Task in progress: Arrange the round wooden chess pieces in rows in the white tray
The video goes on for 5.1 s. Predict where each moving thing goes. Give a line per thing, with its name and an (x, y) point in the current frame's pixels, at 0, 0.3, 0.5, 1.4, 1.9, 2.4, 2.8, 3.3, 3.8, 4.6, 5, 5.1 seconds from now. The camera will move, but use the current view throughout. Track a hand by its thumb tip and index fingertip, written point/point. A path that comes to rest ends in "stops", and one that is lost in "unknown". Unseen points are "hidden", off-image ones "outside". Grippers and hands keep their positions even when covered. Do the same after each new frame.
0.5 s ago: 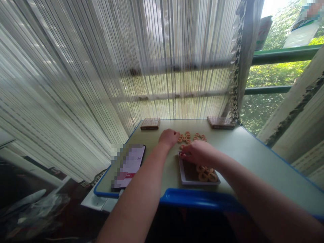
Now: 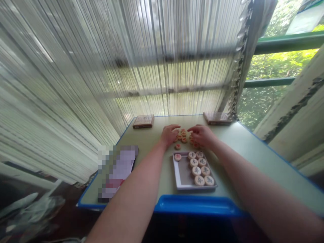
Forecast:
round wooden chess piece with red character: hidden hidden hidden (179, 128) (184, 127) (184, 127) (180, 129) (182, 159) (182, 159) (180, 160) stops
left hand: (176, 130)/(181, 126) (178, 134)/(183, 130) (178, 128)/(182, 130) (181, 128)/(178, 123) (186, 128)/(185, 126) (185, 130)/(186, 126) (182, 134)/(183, 130) (173, 144)/(174, 145) (169, 142)/(170, 143) stops
right hand: (192, 133)/(187, 131) (186, 134)/(182, 131) (186, 135)/(182, 132) (185, 133)/(181, 126) (185, 129)/(184, 126) (186, 131)/(185, 126) (183, 134)/(182, 128) (181, 168)/(182, 162) (180, 169)/(181, 164) (180, 170)/(181, 164) (180, 168)/(180, 165) (180, 166)/(179, 163)

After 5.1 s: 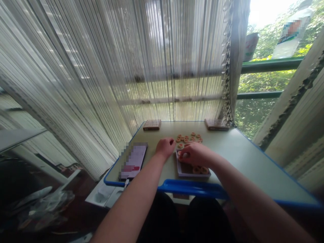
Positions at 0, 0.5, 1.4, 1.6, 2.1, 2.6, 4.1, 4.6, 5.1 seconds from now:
left hand: (174, 142)/(175, 144) (175, 142)/(175, 144) (175, 142)/(175, 144) (175, 142)/(175, 144) (175, 142)/(175, 144) (174, 138)/(174, 140) (184, 136)/(183, 135) (187, 139)/(187, 137) (190, 140)/(189, 139)
right hand: (181, 159)/(180, 157) (181, 154)/(181, 154) (181, 159)/(180, 159) (181, 159)/(180, 157) (183, 157)/(181, 155) (196, 134)/(195, 133) (195, 145)/(194, 144) stops

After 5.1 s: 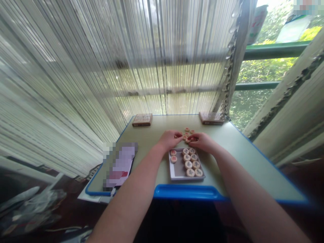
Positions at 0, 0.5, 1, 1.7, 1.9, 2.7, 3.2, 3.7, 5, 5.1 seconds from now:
round wooden chess piece with red character: (182, 138) (186, 137) (186, 137) (179, 145) (176, 149) (176, 146) (174, 149) (175, 146) (173, 152) (173, 152)
left hand: (184, 138)/(183, 137) (188, 139)/(186, 136) (188, 140)/(187, 135) (174, 133)/(177, 132) (165, 133)/(168, 133) (174, 148)/(175, 145) (174, 152)/(173, 146) (173, 150)/(174, 146) (167, 149)/(170, 149) (167, 149)/(171, 149)
right hand: (189, 144)/(188, 141) (186, 139)/(187, 135) (185, 139)/(186, 135) (179, 148)/(180, 144) (175, 153)/(178, 148) (176, 150)/(177, 146) (174, 151)/(175, 147) (174, 151)/(175, 146) (173, 154)/(175, 152) (174, 154)/(175, 152)

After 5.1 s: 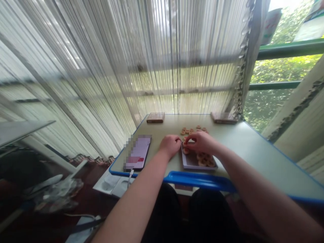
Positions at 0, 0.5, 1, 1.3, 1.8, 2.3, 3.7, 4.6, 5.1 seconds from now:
round wooden chess piece with red character: hidden hidden hidden hidden hidden hidden (199, 126) (184, 138) (185, 147)
left hand: (179, 141)/(182, 142) (179, 141)/(182, 142) (179, 141)/(182, 142) (180, 141)/(182, 143) (178, 139)/(181, 140) (183, 124)/(184, 123) (188, 126)/(189, 123) (185, 141)/(184, 135) (181, 145)/(185, 144)
right hand: (185, 145)/(186, 144) (192, 143)/(190, 145) (192, 144)/(191, 148) (192, 145)/(191, 148) (196, 136)/(193, 137) (206, 128)/(206, 126) (199, 126)/(200, 126) (187, 142)/(184, 136) (187, 150)/(187, 145)

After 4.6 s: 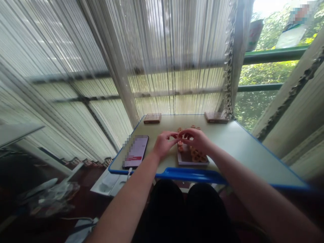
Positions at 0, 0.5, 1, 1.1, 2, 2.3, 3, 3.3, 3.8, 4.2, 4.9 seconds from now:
round wooden chess piece with red character: (179, 137) (180, 145) (181, 147) stops
round wooden chess piece with red character: hidden hidden hidden hidden hidden hidden (198, 127) (197, 127) (196, 122) (191, 137) (185, 154)
left hand: (180, 140)/(179, 135) (176, 144)/(180, 142) (178, 148)/(181, 148) (178, 148)/(182, 149) (176, 140)/(180, 137) (182, 127)/(184, 125) (198, 125)/(198, 126) (197, 125)/(197, 125) (197, 122)/(197, 122) (191, 140)/(189, 136) (181, 148)/(181, 148)
right hand: (181, 140)/(179, 136) (182, 148)/(182, 144) (182, 150)/(182, 148) (181, 150)/(182, 148) (182, 145)/(184, 143) (197, 127)/(197, 126) (198, 128)/(200, 126) (198, 127)/(200, 126) (197, 123)/(197, 121) (195, 141)/(194, 139) (189, 158)/(188, 156)

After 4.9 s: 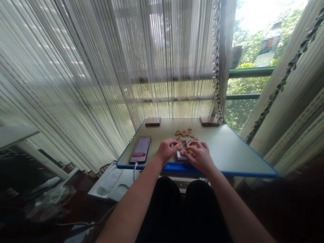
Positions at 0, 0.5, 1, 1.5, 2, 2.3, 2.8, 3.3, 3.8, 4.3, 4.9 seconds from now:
left hand: (180, 146)/(180, 145) (181, 149)/(182, 149) (181, 151)/(182, 152) (179, 149)/(180, 151) (177, 148)/(180, 147) (175, 146)/(179, 147) (172, 145)/(177, 142) (171, 142)/(175, 138) (177, 128)/(180, 126) stops
right hand: (186, 153)/(186, 152) (185, 155)/(184, 153) (184, 155)/(184, 153) (183, 156)/(183, 153) (182, 153)/(184, 152) (178, 148)/(182, 148) (176, 147)/(180, 149) (188, 133)/(188, 135) (190, 128)/(188, 129) (193, 132)/(191, 131) (193, 135)/(193, 135)

